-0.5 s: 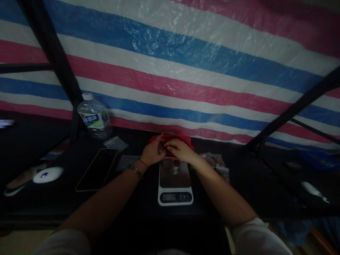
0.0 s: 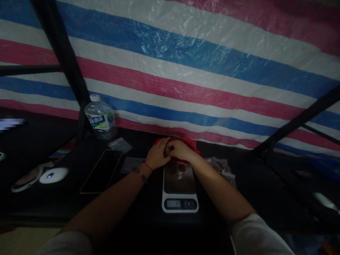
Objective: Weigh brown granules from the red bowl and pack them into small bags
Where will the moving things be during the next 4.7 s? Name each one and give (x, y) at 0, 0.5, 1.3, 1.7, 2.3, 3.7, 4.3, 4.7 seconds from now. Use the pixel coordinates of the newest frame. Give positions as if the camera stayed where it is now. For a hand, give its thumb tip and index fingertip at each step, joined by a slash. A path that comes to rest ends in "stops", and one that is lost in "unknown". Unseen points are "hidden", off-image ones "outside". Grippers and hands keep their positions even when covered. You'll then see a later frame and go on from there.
small clear zip bag: (168, 150) (168, 151) (165, 147) stops
left hand: (169, 154)/(170, 139) (169, 156)/(172, 147) (170, 153)/(167, 142) (171, 153)/(168, 143) (168, 149)/(167, 146) stops

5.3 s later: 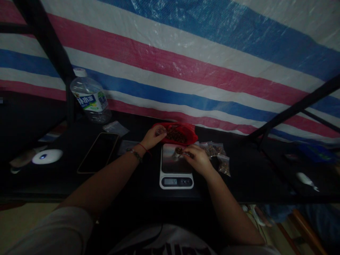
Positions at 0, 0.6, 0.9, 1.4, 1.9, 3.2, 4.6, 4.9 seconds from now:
small clear plastic cup: (179, 151) (179, 151) (179, 151) (180, 151) (173, 132) (169, 132) (180, 160) (180, 160)
left hand: (166, 134)/(166, 131) (167, 135)/(165, 131) (168, 137)/(167, 133) (170, 140)/(168, 132) (170, 141)/(168, 133) (170, 140)/(169, 132) (169, 139)/(162, 122) (166, 133)/(165, 126)
right hand: (184, 154)/(182, 154) (186, 150)/(184, 149) (188, 142)/(187, 144) (179, 159)/(179, 149) (172, 137)/(171, 127) (172, 137)/(165, 125) (166, 131)/(164, 134) (171, 124)/(168, 122)

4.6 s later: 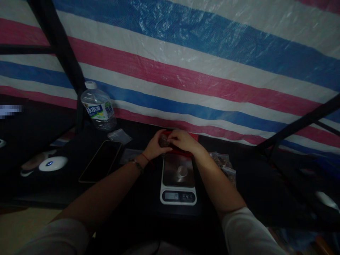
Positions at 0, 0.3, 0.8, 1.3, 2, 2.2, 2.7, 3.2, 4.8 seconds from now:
small clear zip bag: (164, 141) (167, 137) (168, 139) (170, 142) (170, 143) (170, 144) (170, 146) (171, 145) (238, 182)
left hand: (172, 149)/(166, 130) (169, 143)/(168, 135) (169, 142)/(169, 136) (166, 137)/(165, 136) (166, 137)/(165, 138) (168, 139)/(167, 140) (168, 141)/(168, 141) (169, 141)/(169, 141) (141, 166)/(148, 152)
right hand: (169, 141)/(167, 144) (174, 134)/(171, 132) (174, 135)/(172, 135) (175, 136)/(175, 138) (174, 138)/(174, 139) (173, 139)/(173, 139) (171, 141)/(171, 142) (172, 140)/(170, 141) (224, 188)/(223, 173)

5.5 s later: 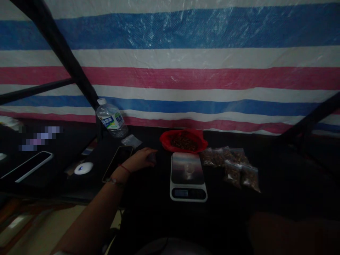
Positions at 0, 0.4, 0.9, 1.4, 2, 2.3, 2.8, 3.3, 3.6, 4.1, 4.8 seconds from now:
small clear zip bag: (152, 157) (157, 149) (182, 147) (185, 147) (184, 149) (182, 145) (184, 143) (181, 142) (180, 142) (178, 151) (170, 144)
left hand: (152, 165)/(158, 152) (163, 153)/(164, 140) (183, 151)/(186, 140) (185, 154)/(184, 150) (183, 152)/(182, 152) (177, 146)/(177, 148) (183, 149)/(181, 151) (170, 140)/(170, 132) (173, 140)/(172, 132) (182, 157)/(185, 140) (174, 149)/(176, 141)

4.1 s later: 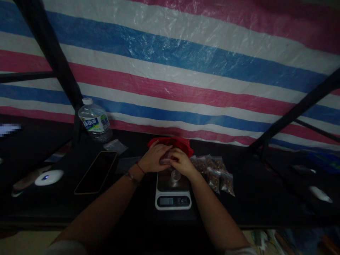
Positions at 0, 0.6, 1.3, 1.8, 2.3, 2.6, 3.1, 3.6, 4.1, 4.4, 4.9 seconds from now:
small clear zip bag: (166, 159) (159, 151) (157, 149) (159, 150) (160, 151) (160, 153) (160, 151) (161, 150) (161, 150) (157, 148) (154, 145)
left hand: (169, 165)/(173, 148) (162, 156)/(165, 148) (161, 154)/(162, 146) (162, 156)/(164, 144) (163, 158)/(164, 147) (164, 158)/(164, 150) (165, 155)/(164, 146) (165, 155)/(165, 147) (165, 153)/(164, 147) (162, 150)/(161, 143) (158, 147)/(156, 139)
right hand: (169, 159)/(167, 155) (170, 150)/(168, 146) (171, 155)/(166, 149) (169, 156)/(166, 154) (171, 155)/(166, 155) (170, 151)/(166, 149) (163, 149)/(159, 145) (161, 150)/(159, 148) (164, 144)/(160, 145) (170, 166)/(169, 162) (172, 172)/(170, 171)

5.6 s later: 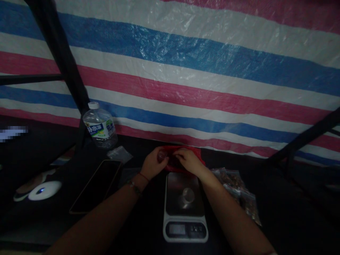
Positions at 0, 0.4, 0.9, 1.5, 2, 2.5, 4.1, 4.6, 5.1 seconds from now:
small clear zip bag: (162, 155) (162, 157) (163, 158) (166, 158) (170, 160) (170, 162) (187, 181) (192, 182) (190, 180)
left hand: (167, 159)/(166, 150) (166, 158)/(166, 156) (169, 162)/(168, 157) (171, 163)/(170, 154) (173, 167)/(173, 154) (175, 170)/(173, 159) (190, 188)/(183, 183) (192, 184)/(188, 178) unknown
right hand: (177, 157)/(171, 157) (169, 166)/(164, 163) (178, 168)/(172, 160) (181, 168)/(176, 165) (182, 165)/(176, 165) (179, 168)/(174, 165) (186, 186)/(184, 182) (186, 186)/(184, 180) (186, 185)/(185, 179)

